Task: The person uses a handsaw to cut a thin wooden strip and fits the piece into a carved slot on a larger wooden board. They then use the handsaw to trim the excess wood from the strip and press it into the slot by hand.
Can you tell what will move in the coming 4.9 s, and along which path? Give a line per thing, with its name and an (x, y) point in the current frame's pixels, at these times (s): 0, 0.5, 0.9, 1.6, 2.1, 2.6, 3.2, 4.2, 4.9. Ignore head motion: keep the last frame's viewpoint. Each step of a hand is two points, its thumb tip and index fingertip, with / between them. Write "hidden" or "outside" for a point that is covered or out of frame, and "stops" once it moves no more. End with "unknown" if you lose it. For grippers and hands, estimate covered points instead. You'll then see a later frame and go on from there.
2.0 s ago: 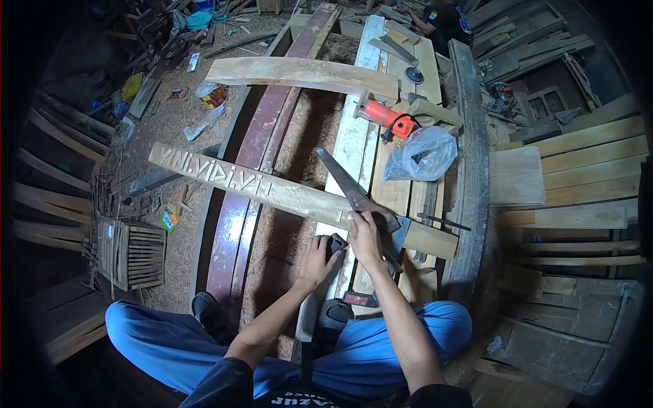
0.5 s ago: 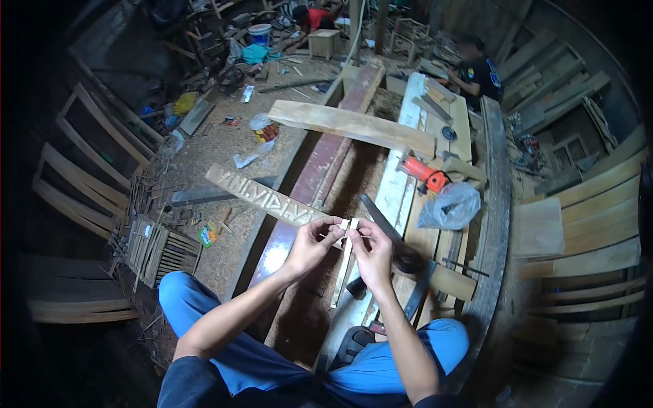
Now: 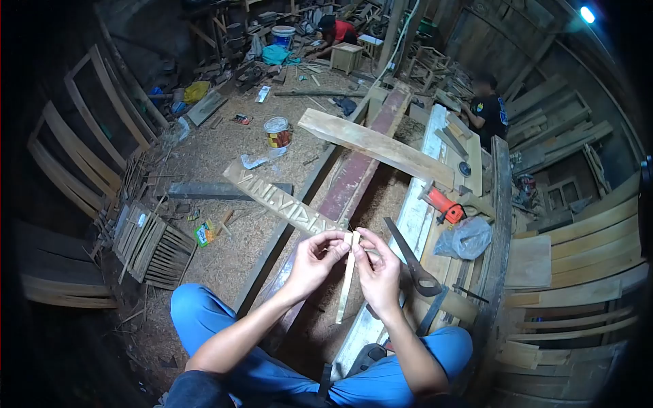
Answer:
long thin wooden strip: (347, 277) (326, 273) (335, 274) (334, 268) (332, 273) (341, 278) (345, 277) (352, 255) (354, 257)
short wooden piece: (345, 240) (325, 235) (330, 234) (326, 239) (326, 235) (326, 236) (330, 240) stops
left hand: (347, 244)/(348, 234) (326, 239)/(327, 229) (333, 240)/(334, 224) (334, 240)/(335, 230) (330, 237)/(334, 227) (332, 234)/(333, 228) (337, 240)/(335, 234) (331, 244)/(329, 234) (335, 247)/(338, 230)
right hand: (354, 245)/(357, 226) (332, 244)/(334, 224) (335, 249)/(339, 223) (336, 248)/(345, 223) (335, 246)/(341, 223) (333, 246)/(339, 223) (338, 248)/(341, 226) (336, 249)/(343, 232) (334, 252)/(341, 235)

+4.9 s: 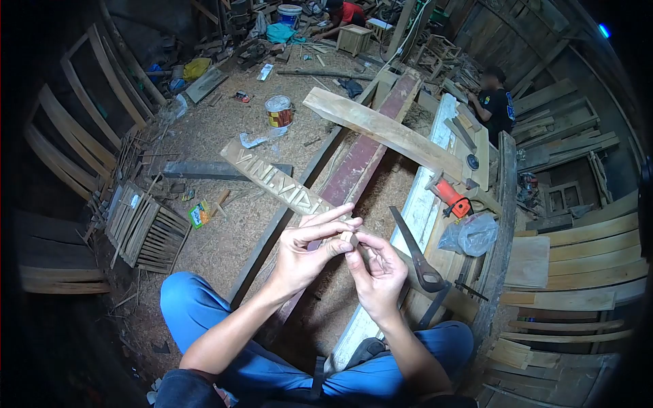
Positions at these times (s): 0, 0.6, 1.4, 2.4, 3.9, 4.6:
long thin wooden strip: (369, 257) (369, 257) (355, 278) (352, 240) (287, 229) (287, 232)
short wooden piece: (344, 238) (347, 235) (338, 236) (351, 234) (355, 237) (358, 229)
left hand: (350, 245)/(353, 225) (354, 245)/(357, 227) (351, 236)/(344, 205) (353, 238)/(348, 233) (343, 238)/(338, 230) (342, 237)/(337, 227)
right hand: (348, 249)/(356, 230) (350, 246)/(359, 231) (355, 243)/(356, 221) (361, 232)/(367, 216) (358, 242)/(360, 227) (357, 238)/(356, 225)

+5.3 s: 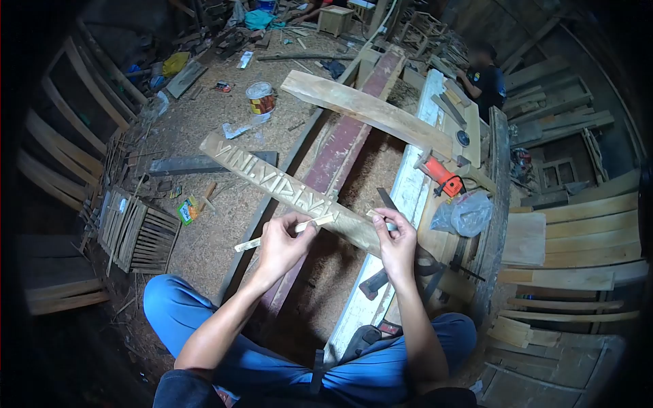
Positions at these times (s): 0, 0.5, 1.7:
long thin wooden strip: (286, 233) (304, 236) (371, 226)
short wooden piece: (381, 219) (375, 242) hidden
handsaw: (408, 236) (408, 236) (427, 209)
left hand: (312, 221)/(310, 220) (330, 229)/(324, 227) (380, 223)/(377, 224)
right hand: (376, 215)/(378, 208) (373, 239)/(373, 235) (420, 247)/(433, 231)

